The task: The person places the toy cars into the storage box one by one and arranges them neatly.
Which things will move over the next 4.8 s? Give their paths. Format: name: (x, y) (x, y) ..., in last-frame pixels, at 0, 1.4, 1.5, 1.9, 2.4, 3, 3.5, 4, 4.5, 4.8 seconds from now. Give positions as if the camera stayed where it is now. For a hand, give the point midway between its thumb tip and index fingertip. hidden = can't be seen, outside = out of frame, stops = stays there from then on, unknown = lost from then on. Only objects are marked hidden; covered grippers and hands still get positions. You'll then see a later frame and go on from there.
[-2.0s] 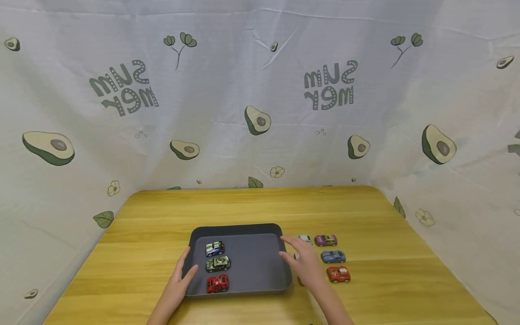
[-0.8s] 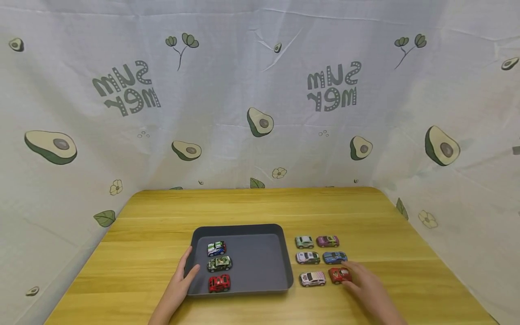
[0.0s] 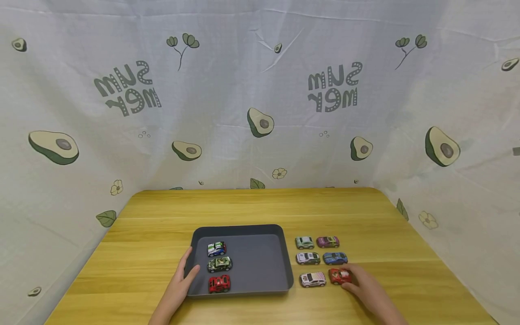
red toy car with white markings: (340, 276) (305, 266) (300, 266) (277, 265) (252, 276) (248, 281) stops
right hand: (351, 280) (316, 270) (310, 270) (286, 270) (261, 282) (258, 287) (258, 288) (259, 284) (278, 267) (296, 260)

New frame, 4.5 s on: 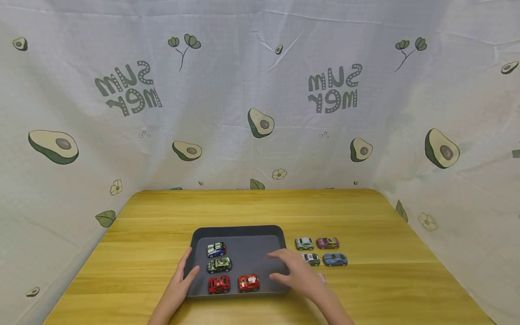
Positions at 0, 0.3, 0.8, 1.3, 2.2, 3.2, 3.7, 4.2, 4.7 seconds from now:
blue toy car: (335, 259) (335, 259) (335, 259) (335, 259) (334, 260) (327, 257) (310, 251) (287, 248) (263, 251)
right hand: (278, 268) (296, 261) (328, 255) (343, 259) (346, 262) (338, 259) (322, 253) (297, 252) (272, 255)

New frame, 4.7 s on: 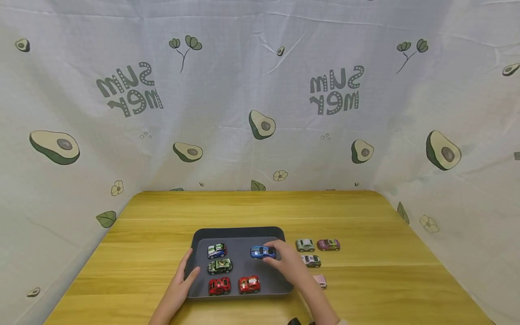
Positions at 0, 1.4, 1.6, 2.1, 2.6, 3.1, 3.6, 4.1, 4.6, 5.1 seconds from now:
blue toy car: (263, 252) (249, 264) stops
right hand: (273, 256) (258, 266) (260, 265) (273, 258) (297, 254) (325, 249) (337, 247) (341, 245) (342, 249) (342, 251)

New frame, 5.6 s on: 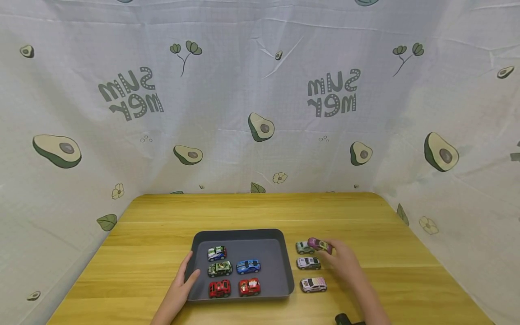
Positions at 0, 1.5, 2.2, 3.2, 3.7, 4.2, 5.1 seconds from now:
purple and yellow toy car: (319, 245) (254, 246) (245, 248) stops
right hand: (330, 249) (263, 249) (255, 251) (273, 253) (300, 263) (321, 278) (326, 289)

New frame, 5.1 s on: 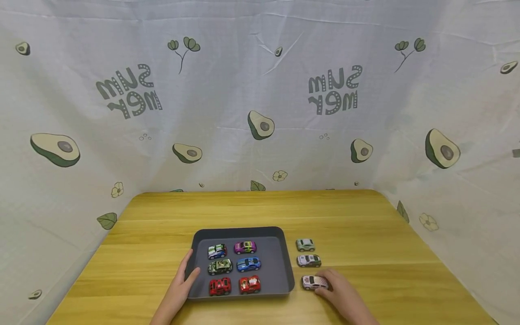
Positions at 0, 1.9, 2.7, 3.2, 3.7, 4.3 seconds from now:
pink and white toy car: (315, 283) (276, 280) stops
right hand: (326, 288) (285, 283) (286, 278) (308, 255) (318, 260) (320, 266)

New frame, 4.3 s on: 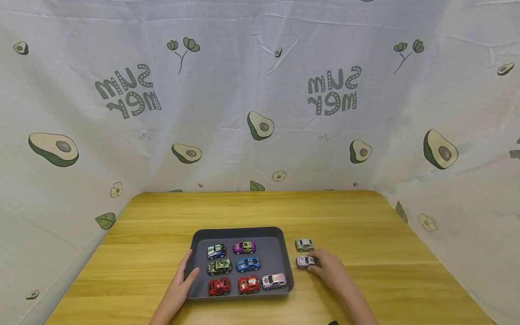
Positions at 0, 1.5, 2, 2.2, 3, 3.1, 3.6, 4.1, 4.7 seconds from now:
white and black toy car: (308, 262) (268, 262) (271, 261) stops
right hand: (319, 266) (278, 265) (280, 264) (282, 263) (282, 266) (282, 266) (283, 265) (287, 254) (309, 240)

